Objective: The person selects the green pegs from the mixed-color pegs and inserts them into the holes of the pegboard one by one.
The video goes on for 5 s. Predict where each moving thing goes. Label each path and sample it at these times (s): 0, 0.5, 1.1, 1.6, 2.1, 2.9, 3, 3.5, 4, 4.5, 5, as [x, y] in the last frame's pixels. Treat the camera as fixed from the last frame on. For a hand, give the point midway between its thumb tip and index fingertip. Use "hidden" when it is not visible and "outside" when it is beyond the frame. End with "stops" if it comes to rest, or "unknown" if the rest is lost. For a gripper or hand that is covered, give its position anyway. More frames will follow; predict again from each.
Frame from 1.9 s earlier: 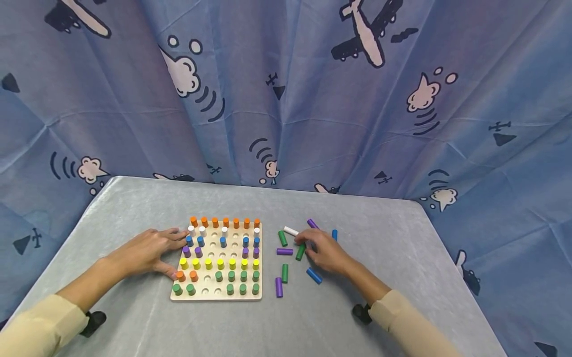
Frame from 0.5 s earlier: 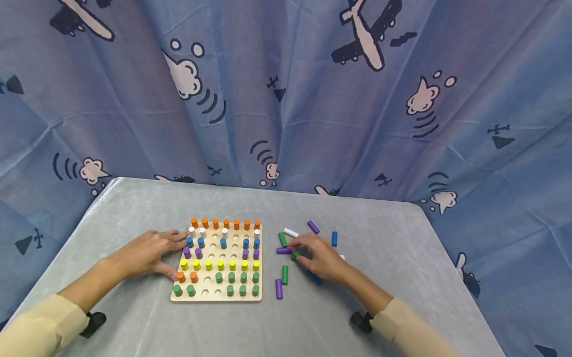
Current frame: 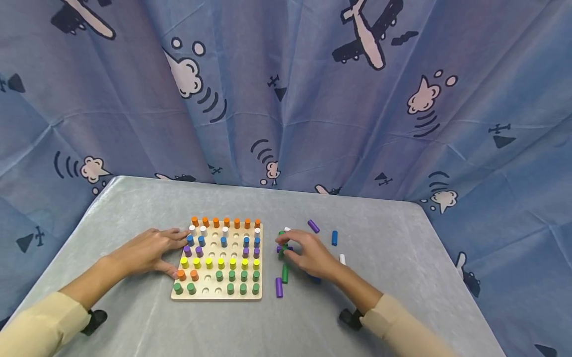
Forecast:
green wooden peg: [282, 249] [262, 243] [231, 255] [214, 266] [208, 271] stops
right hand: [289, 247] [269, 241] [238, 251] [221, 262] [215, 269] [213, 270] [212, 270] [242, 248] [279, 247] [291, 263] [294, 265]

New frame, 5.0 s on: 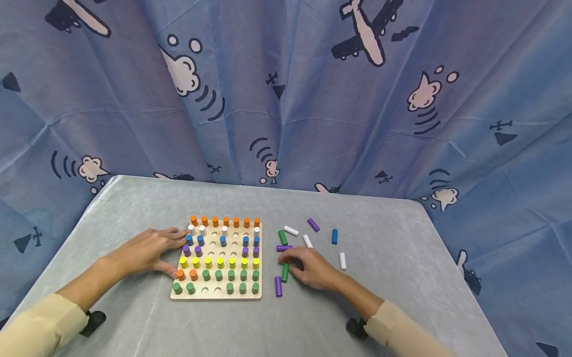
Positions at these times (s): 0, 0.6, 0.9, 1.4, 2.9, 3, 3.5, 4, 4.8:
green wooden peg: [285, 273] [283, 270] [284, 264] [268, 256] [206, 281] [205, 283] [203, 286] stops
right hand: [293, 264] [294, 263] [291, 259] [278, 250] [212, 276] [212, 277] [209, 281] [239, 249] [289, 230]

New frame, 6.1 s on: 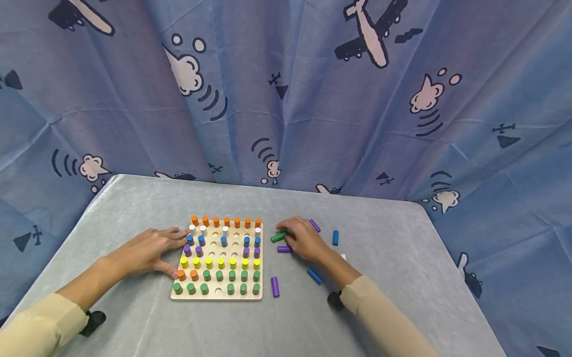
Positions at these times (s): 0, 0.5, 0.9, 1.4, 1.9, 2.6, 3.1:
green wooden peg: [278, 237] [282, 236] [272, 235] [247, 251] [224, 269] [216, 287] [216, 289]
right hand: [290, 232] [290, 231] [281, 230] [256, 245] [232, 263] [222, 282] [223, 282]

